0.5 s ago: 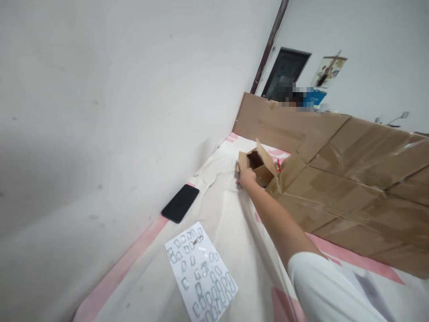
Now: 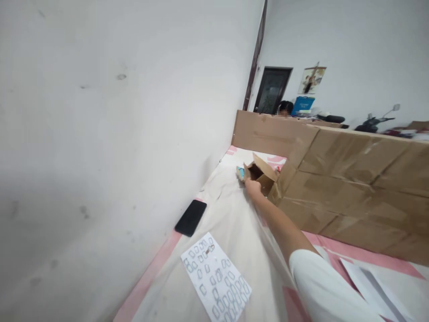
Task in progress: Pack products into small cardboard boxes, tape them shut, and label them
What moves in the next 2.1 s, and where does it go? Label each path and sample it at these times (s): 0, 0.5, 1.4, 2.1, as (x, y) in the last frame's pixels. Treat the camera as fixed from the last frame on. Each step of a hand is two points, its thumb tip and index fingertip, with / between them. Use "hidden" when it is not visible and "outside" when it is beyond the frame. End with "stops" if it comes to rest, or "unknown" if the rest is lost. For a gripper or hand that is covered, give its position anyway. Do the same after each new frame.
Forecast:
long cardboard box with worn flaps: (274, 187) (313, 215) outside outside
blue and white snack bag: (254, 196) (294, 241) hidden outside

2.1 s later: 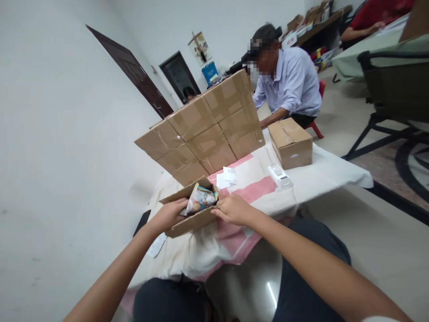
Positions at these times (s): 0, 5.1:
long cardboard box with worn flaps: (191, 213) (196, 201)
left hand: (190, 213)/(194, 208) (181, 214)/(181, 199)
right hand: (211, 212)/(220, 213) (194, 206)/(191, 197)

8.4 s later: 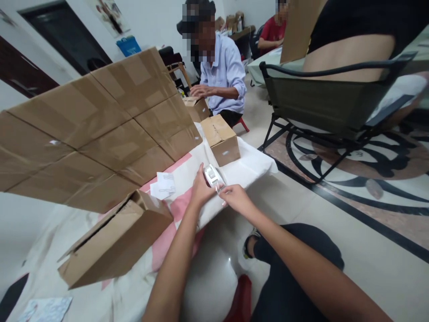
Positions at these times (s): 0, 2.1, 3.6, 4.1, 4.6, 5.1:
strip of clear tape: hidden hidden (114, 280) (99, 292) (94, 292) (108, 294)
left hand: (221, 185)/(202, 163) (178, 201)/(165, 172) (95, 297)/(96, 279) (100, 279)/(105, 281) (82, 287)/(89, 284) (98, 295)/(99, 294)
right hand: (220, 194)/(220, 197) (227, 197)/(225, 200) (108, 287)/(122, 282) (94, 287)/(107, 284) (102, 289)/(106, 291) (116, 292)/(117, 295)

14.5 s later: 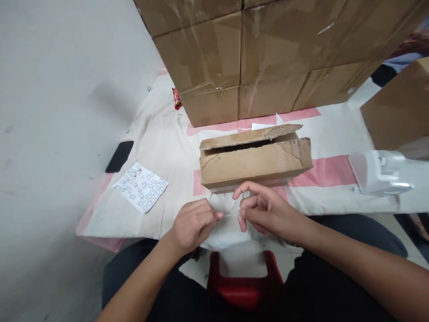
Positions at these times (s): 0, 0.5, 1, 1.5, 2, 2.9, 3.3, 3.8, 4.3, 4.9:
long cardboard box with worn flaps: (253, 159) (253, 159) (253, 159) (253, 159) (239, 163) (235, 164) (244, 161) (239, 168) stops
strip of clear tape: (231, 215) (230, 207) (233, 206) (237, 200) (253, 179) (236, 152) (232, 145) (262, 111) (240, 127) (243, 134)
left hand: (218, 213)/(211, 230) (209, 207)/(209, 219) (215, 217)/(215, 229) (224, 208)/(220, 218) (225, 183)/(222, 162) (229, 188)/(238, 173) (230, 190)/(238, 173) stops
right hand: (240, 213)/(237, 199) (254, 203)/(250, 203) (248, 193)/(249, 195) (255, 187)/(256, 190) (270, 171)/(268, 172) unknown

